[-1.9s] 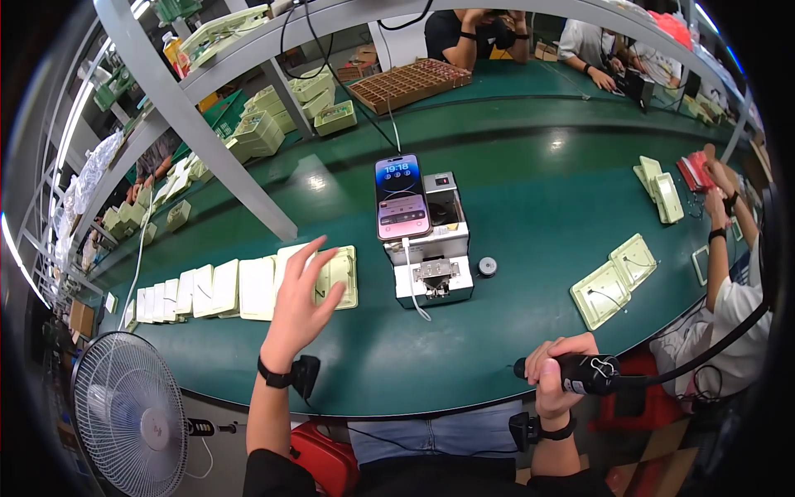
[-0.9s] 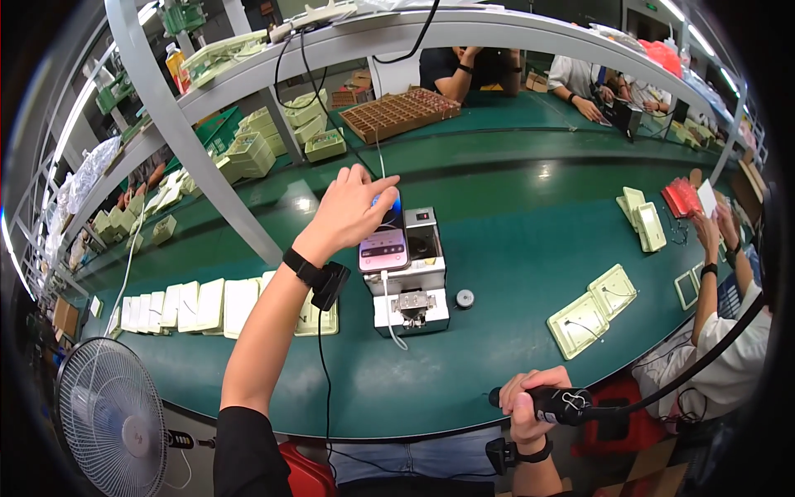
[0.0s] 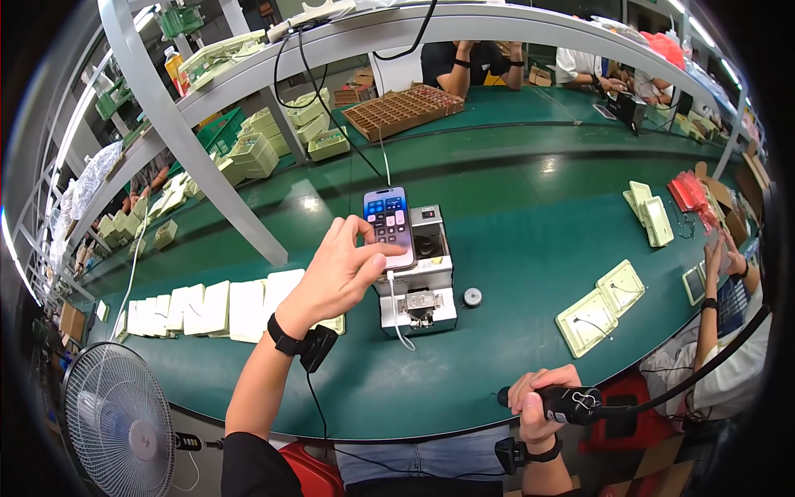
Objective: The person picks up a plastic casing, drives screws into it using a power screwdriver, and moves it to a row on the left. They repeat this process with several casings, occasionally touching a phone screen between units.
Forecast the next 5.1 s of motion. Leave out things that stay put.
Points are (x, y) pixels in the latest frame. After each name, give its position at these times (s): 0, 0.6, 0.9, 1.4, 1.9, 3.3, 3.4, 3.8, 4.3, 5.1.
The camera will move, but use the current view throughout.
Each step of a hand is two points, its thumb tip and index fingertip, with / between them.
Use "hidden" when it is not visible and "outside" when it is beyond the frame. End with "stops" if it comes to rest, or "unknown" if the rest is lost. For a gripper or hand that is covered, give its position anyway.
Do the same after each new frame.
black power screwdriver: (551, 401) (582, 446) (556, 488) (557, 480) (551, 462) (541, 453) (543, 454) (533, 482) (468, 344) (429, 349)
pale green plastic casing: (586, 323) (586, 323) (587, 321) (494, 371) (494, 375) (494, 375) (494, 375) (502, 369) (454, 386) (456, 389)
left hand: (382, 253)/(394, 245) (539, 384)/(539, 370) (596, 389)/(612, 352) (486, 403)/(505, 383) (349, 184)/(387, 199) (389, 275)/(394, 231) (405, 308)/(415, 265) (499, 423)/(517, 388) (449, 436)/(467, 407) (454, 437)/(465, 409)
right hand: (521, 393)/(537, 382) (556, 447)/(571, 430) outside/(531, 488) outside/(540, 481) (515, 480)/(524, 466) (502, 465)/(511, 452) (505, 465)/(514, 453) outside/(516, 489) (462, 344)/(489, 325) (410, 340)/(433, 329)

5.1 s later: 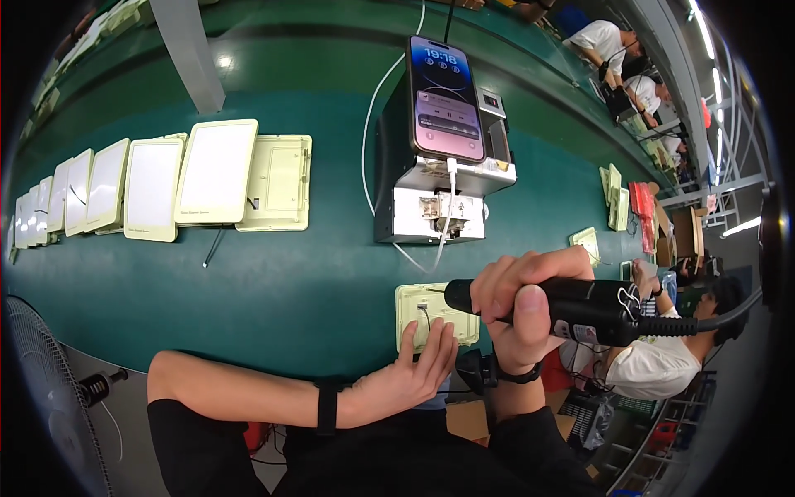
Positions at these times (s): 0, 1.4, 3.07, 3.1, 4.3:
black power screwdriver: (547, 306) (575, 262) (572, 290) (571, 288) (569, 280)
pale green plastic casing: (436, 316) (436, 314) (437, 315) (436, 315) (491, 327)
left hand: (429, 372)/(445, 340) (424, 368)/(441, 337) (423, 368)/(442, 337) (423, 368)/(441, 338) (463, 193)/(467, 100)
right hand: (531, 292)/(535, 272) (551, 226)/(555, 222) (552, 268)/(555, 267) (550, 266)/(554, 267) (558, 256)/(565, 257)

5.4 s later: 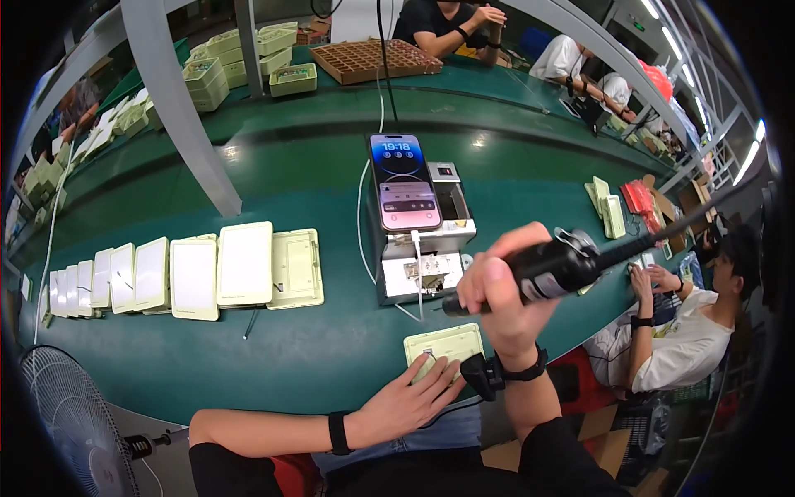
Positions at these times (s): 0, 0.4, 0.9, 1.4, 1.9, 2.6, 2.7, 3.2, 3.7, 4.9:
black power screwdriver: (528, 277) (576, 341) (566, 339) (558, 327) (513, 268) (474, 361) (473, 360) (478, 357) (530, 252) (554, 366)
left hand: (434, 407)/(460, 376) (431, 403)/(458, 372) (431, 404)/(456, 375) (433, 403)/(456, 375) (443, 409)/(458, 384) (445, 421)/(460, 394) (445, 421)/(459, 393) (439, 417)/(428, 404) (436, 386)/(448, 358) (425, 388)/(424, 354)
right hand: (492, 259)/(504, 252) (570, 327)/(572, 318) (545, 323)/(550, 320) (543, 316)/(549, 313) (491, 239)/(497, 232) (454, 354)/(470, 341) (455, 353)/(471, 340) (449, 347)/(468, 336) (500, 225)/(513, 219) (547, 357)/(551, 350)

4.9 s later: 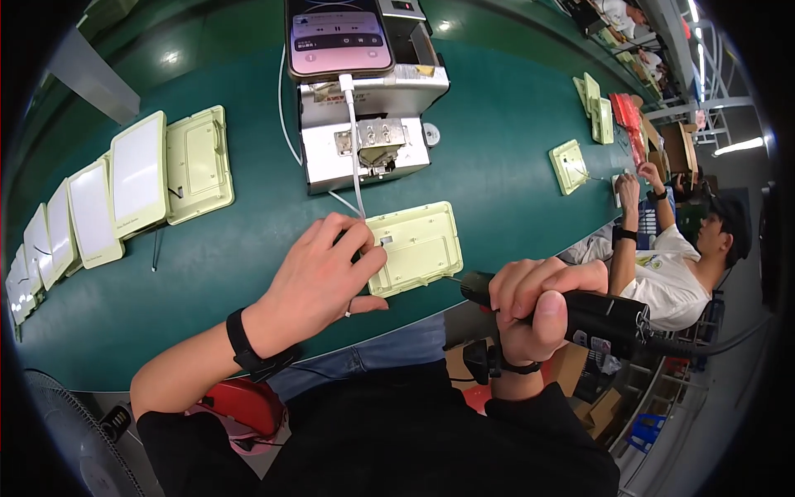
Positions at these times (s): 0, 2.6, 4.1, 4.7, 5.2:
black power screwdriver: (559, 311) (517, 352) (590, 305) (559, 305) (556, 296)
pale green plastic casing: (410, 248) (410, 250) (342, 314) (195, 148) (209, 146)
left hand: (377, 307)/(372, 266) (379, 304)/(375, 259) (317, 353)/(299, 327) (163, 187)/(188, 196) (152, 268)/(142, 260)
right hand: (553, 299)/(554, 283) (500, 370)/(511, 322) (597, 299)/(588, 278) (549, 301)/(548, 278) (555, 287)/(553, 270)

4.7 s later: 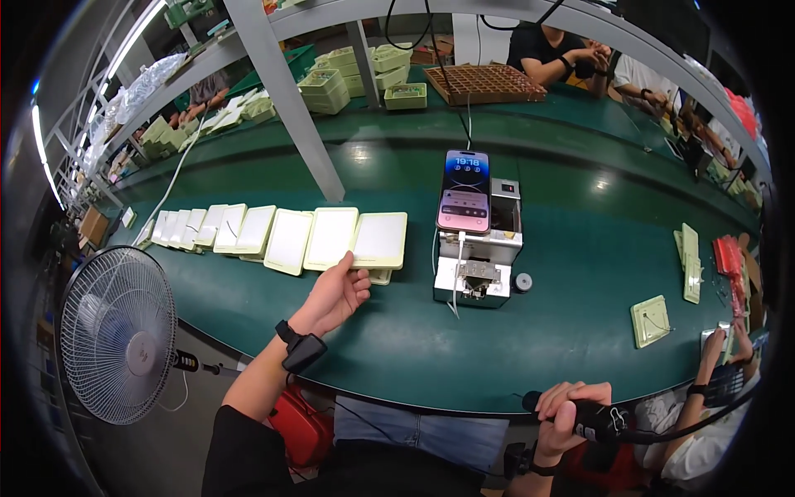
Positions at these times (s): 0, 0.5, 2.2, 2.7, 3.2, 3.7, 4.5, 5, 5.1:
black power screwdriver: (576, 415) (579, 409) hidden hidden hidden (511, 416) (525, 247) (527, 272) (516, 264)
pale green plastic casing: (650, 321) (650, 321) (650, 321) (630, 327) (554, 359) (497, 363) (466, 359) (464, 354) (459, 354)
left hand: (350, 251)/(364, 265) (317, 291)/(312, 283) (623, 403)/(650, 370) (613, 388)/(638, 353) (529, 426)/(566, 387) (488, 412)/(523, 398) (463, 408)/(476, 388) stops
right hand: (565, 404)/(577, 394) (577, 398)/(584, 389) (677, 349)/(679, 318) (595, 445)/(611, 417) outside/(584, 473) (529, 453)/(536, 415) (496, 228)/(514, 222) (528, 247)/(534, 237) (514, 233)/(523, 225)

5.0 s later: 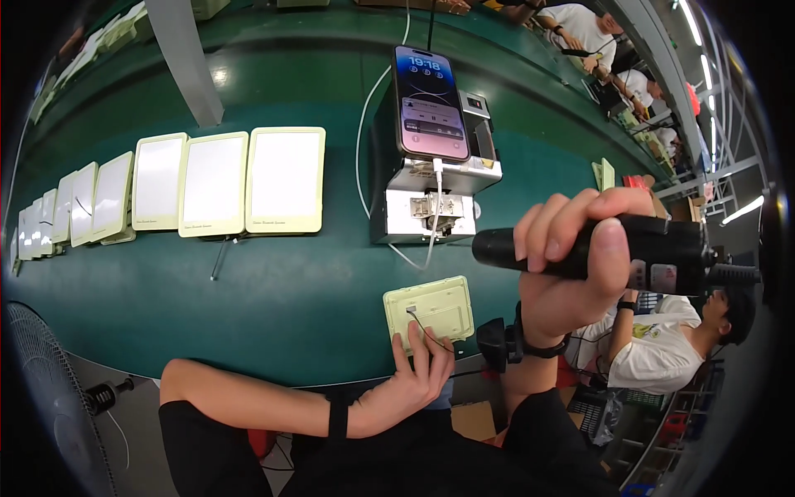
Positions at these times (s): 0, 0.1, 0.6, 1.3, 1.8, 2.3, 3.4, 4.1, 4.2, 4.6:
black power screwdriver: (594, 251) (582, 241) (539, 276) (509, 301) (555, 214) (629, 234) (561, 280) (634, 210) (644, 233) (555, 176)
right hand: (603, 223)/(596, 205) (587, 202)/(583, 187) (527, 259)/(529, 238) (468, 291)/(483, 271) (548, 185)/(552, 186) (633, 196)/(630, 192) (552, 263)/(551, 249) (656, 178)/(638, 157) (672, 218)/(665, 202) (534, 151)/(536, 157)

